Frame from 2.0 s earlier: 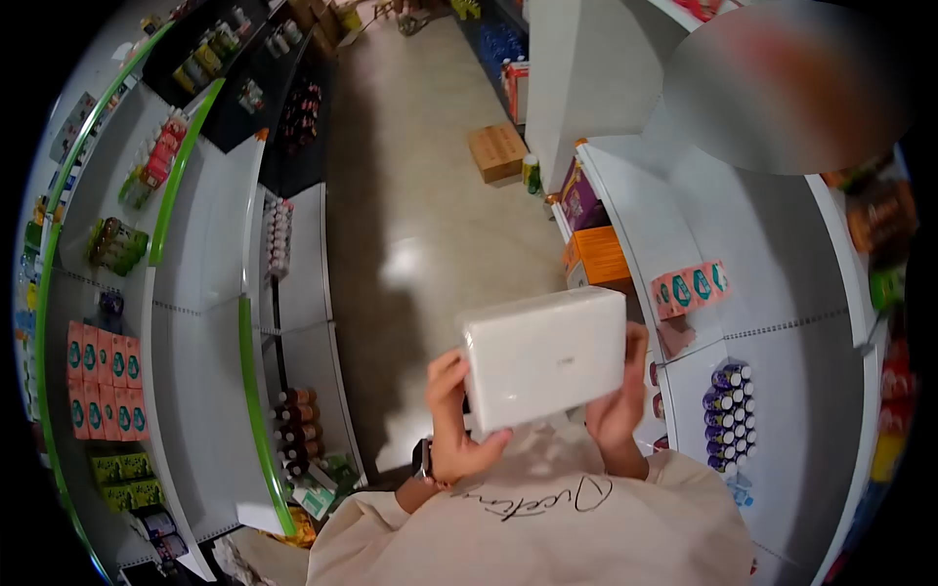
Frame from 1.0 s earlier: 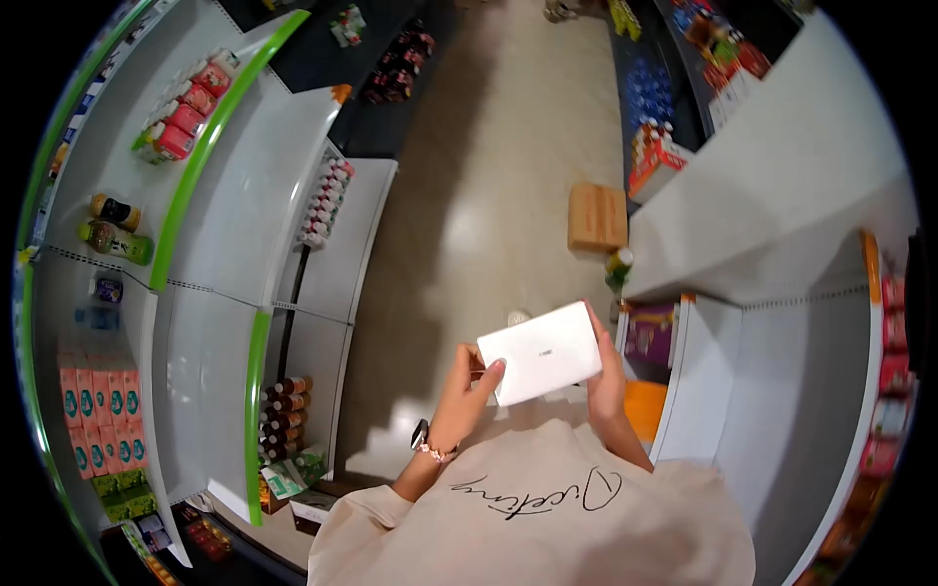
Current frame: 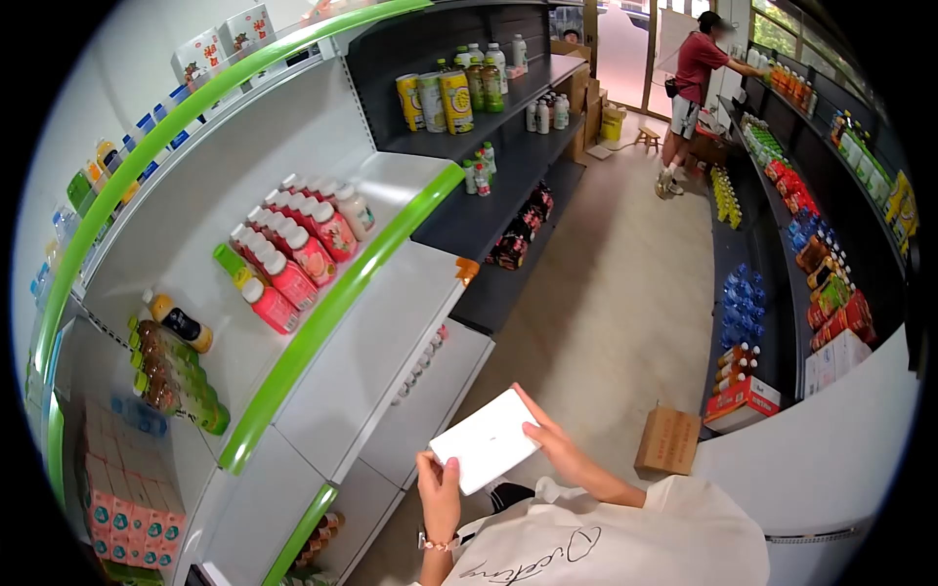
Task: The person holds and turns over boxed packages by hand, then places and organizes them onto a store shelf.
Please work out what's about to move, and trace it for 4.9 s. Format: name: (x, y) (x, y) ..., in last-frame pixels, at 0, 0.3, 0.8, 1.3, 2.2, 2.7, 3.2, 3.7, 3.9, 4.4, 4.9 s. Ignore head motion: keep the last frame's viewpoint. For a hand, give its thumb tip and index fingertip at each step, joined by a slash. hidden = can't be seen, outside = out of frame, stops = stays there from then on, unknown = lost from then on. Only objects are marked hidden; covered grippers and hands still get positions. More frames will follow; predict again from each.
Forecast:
plain white tissue pack: (487, 439) (401, 427) (309, 423) (314, 526) outside hidden hidden hidden hidden hidden hidden
left hand: (452, 457)/(446, 462) (373, 445)/(373, 454) (281, 437)/(290, 449) (298, 554)/(315, 557) outside unknown
right hand: (523, 426)/(515, 393) (420, 403)/(415, 381) (309, 398)/(311, 387) (305, 510)/(299, 508) outside unknown

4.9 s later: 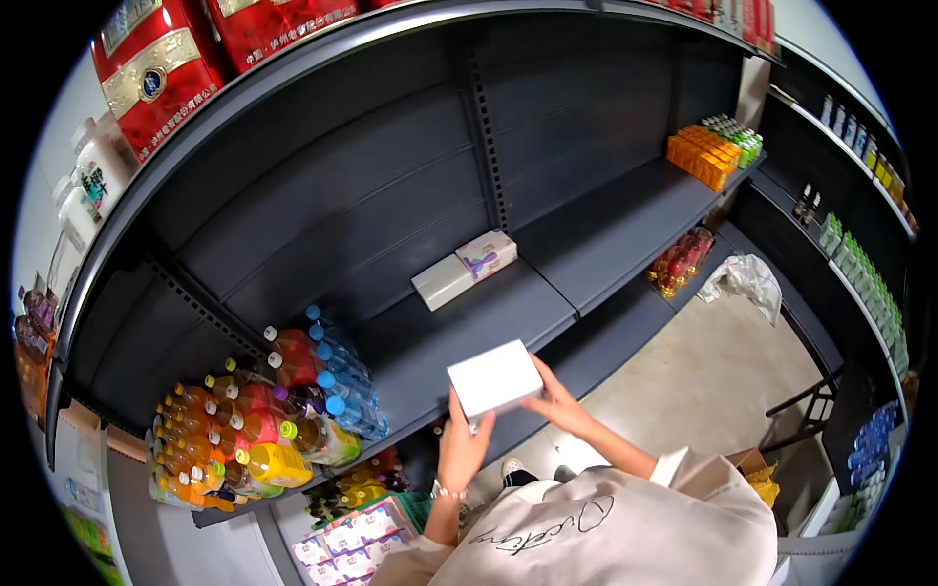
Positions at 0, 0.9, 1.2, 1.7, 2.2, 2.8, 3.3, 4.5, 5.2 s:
plain white tissue pack: (494, 378) (458, 303) (458, 303) (460, 309) (460, 309) (460, 309) hidden hidden hidden
left hand: (491, 415)/(452, 385) (448, 326)/(437, 329) (449, 324)/(431, 330) (626, 545)/(619, 548) outside outside outside unknown
right hand: (521, 403)/(527, 354) (485, 305)/(480, 278) (488, 304)/(482, 277) (500, 336)/(495, 309) outside outside outside unknown

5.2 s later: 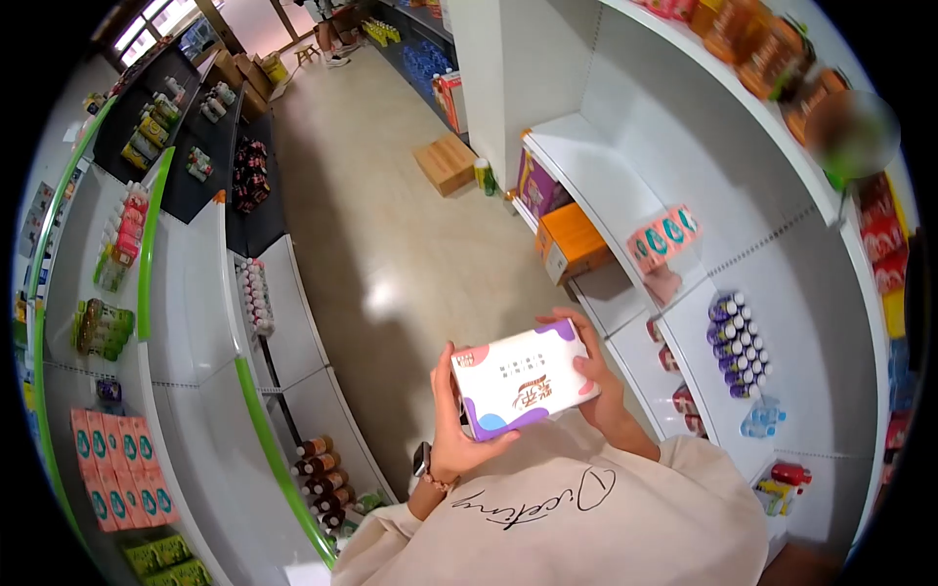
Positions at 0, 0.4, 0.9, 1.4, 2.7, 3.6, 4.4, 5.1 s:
purple-patterned white tissue pack: (525, 378) (352, 99) (363, 83) (328, 35) (201, 93) (158, 155) (195, 188) (190, 357)
left hand: (519, 432)/(443, 346) (394, 202)/(352, 142) (358, 141)/(364, 141) (330, 84)/(328, 92) (215, 123)/(211, 134) (179, 181)/(177, 197) (252, 219)/(265, 238) (280, 379)/(309, 403)
right hand: (578, 364)/(554, 309) (460, 153)/(452, 130) (410, 121)/(410, 123) (363, 64)/(361, 67) (222, 106)/(220, 111) (176, 175)/(171, 195) (220, 213)/(223, 252) (243, 381)/(260, 425)

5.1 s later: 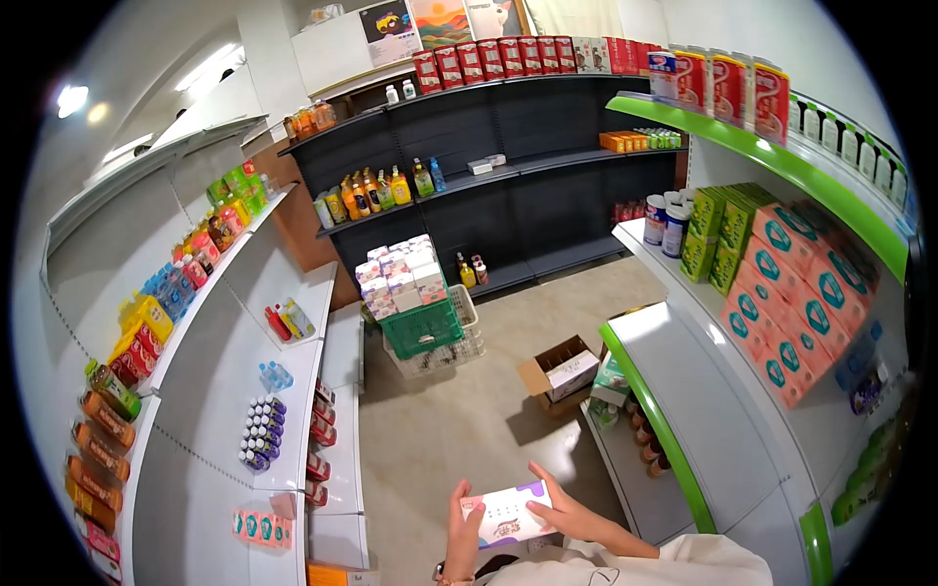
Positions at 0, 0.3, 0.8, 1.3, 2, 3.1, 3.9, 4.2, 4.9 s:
purple-patterned white tissue pack: (509, 514) (504, 488) (418, 344) (428, 336) (457, 244) (493, 185) (511, 162) (514, 161) (501, 161)
left hand: (480, 506)/(464, 485) (472, 476)/(469, 464) (397, 329)/(393, 322) (412, 324)/(412, 323) (446, 231)/(445, 230) (487, 175)/(483, 176) (506, 156)/(500, 155) (510, 156)/(504, 155) (505, 163)/(497, 155)
right hand: (528, 507)/(535, 468) (516, 463)/(521, 437) (423, 326)/(436, 307) (432, 308)/(445, 307) (462, 229)/(474, 226) (498, 174)/(508, 176) (515, 155)/(522, 155) (519, 154)/(525, 157) (506, 155)/(511, 157)

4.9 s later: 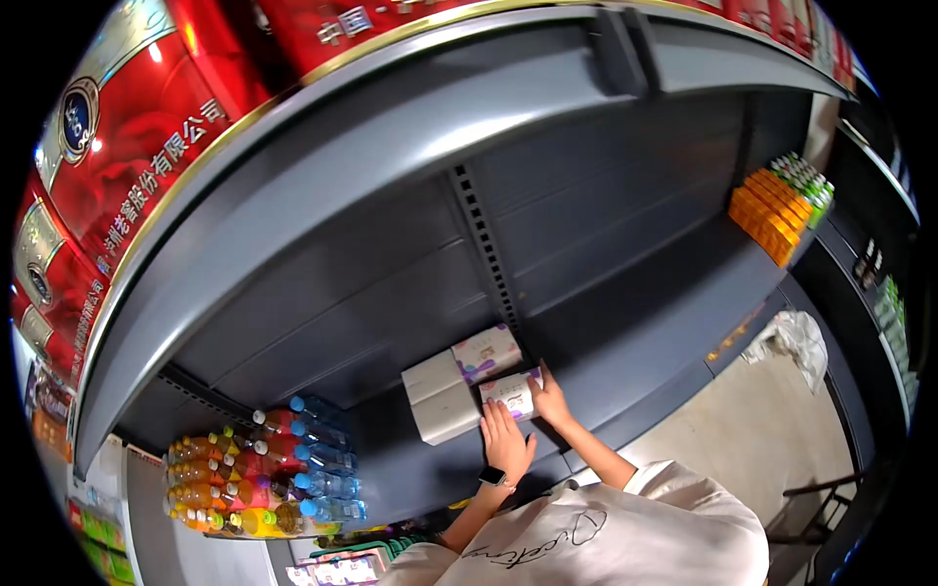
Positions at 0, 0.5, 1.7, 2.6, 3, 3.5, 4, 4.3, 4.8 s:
left hand: (533, 435)/(499, 404) (525, 415)/(487, 392) outside outside outside unknown
right hand: (530, 377)/(543, 358) (522, 375)/(523, 351) outside/(396, 571) outside outside outside unknown

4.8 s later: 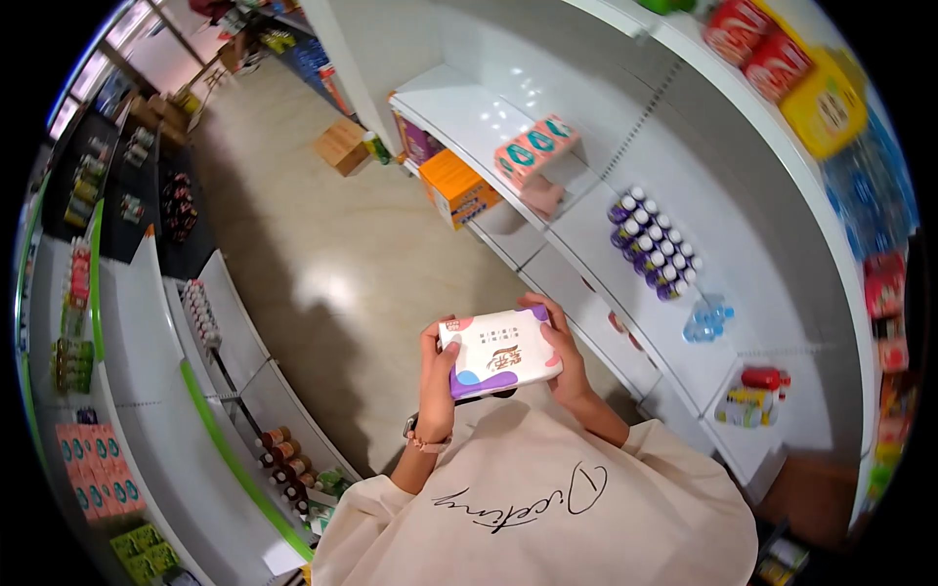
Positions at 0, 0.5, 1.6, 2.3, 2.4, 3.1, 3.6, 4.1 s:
purple-patterned white tissue pack: (500, 352) (403, 284) (272, 129) (243, 108) (233, 103) (198, 110) (164, 125) (154, 159)
left hand: (450, 344)/(453, 319) (343, 281)/(353, 272) (242, 120)/(246, 122) (219, 103)/(224, 106) (210, 100)/(214, 102) (179, 110)/(183, 112) (149, 127)/(151, 130) (142, 162)/(143, 167)
right hand: (543, 327)/(528, 297) (407, 238)/(396, 227) (272, 100)/(272, 101) (242, 85)/(242, 89) (231, 80)/(231, 84) (193, 93)/(195, 95) (158, 111)/(157, 116) (141, 154)/(141, 162)

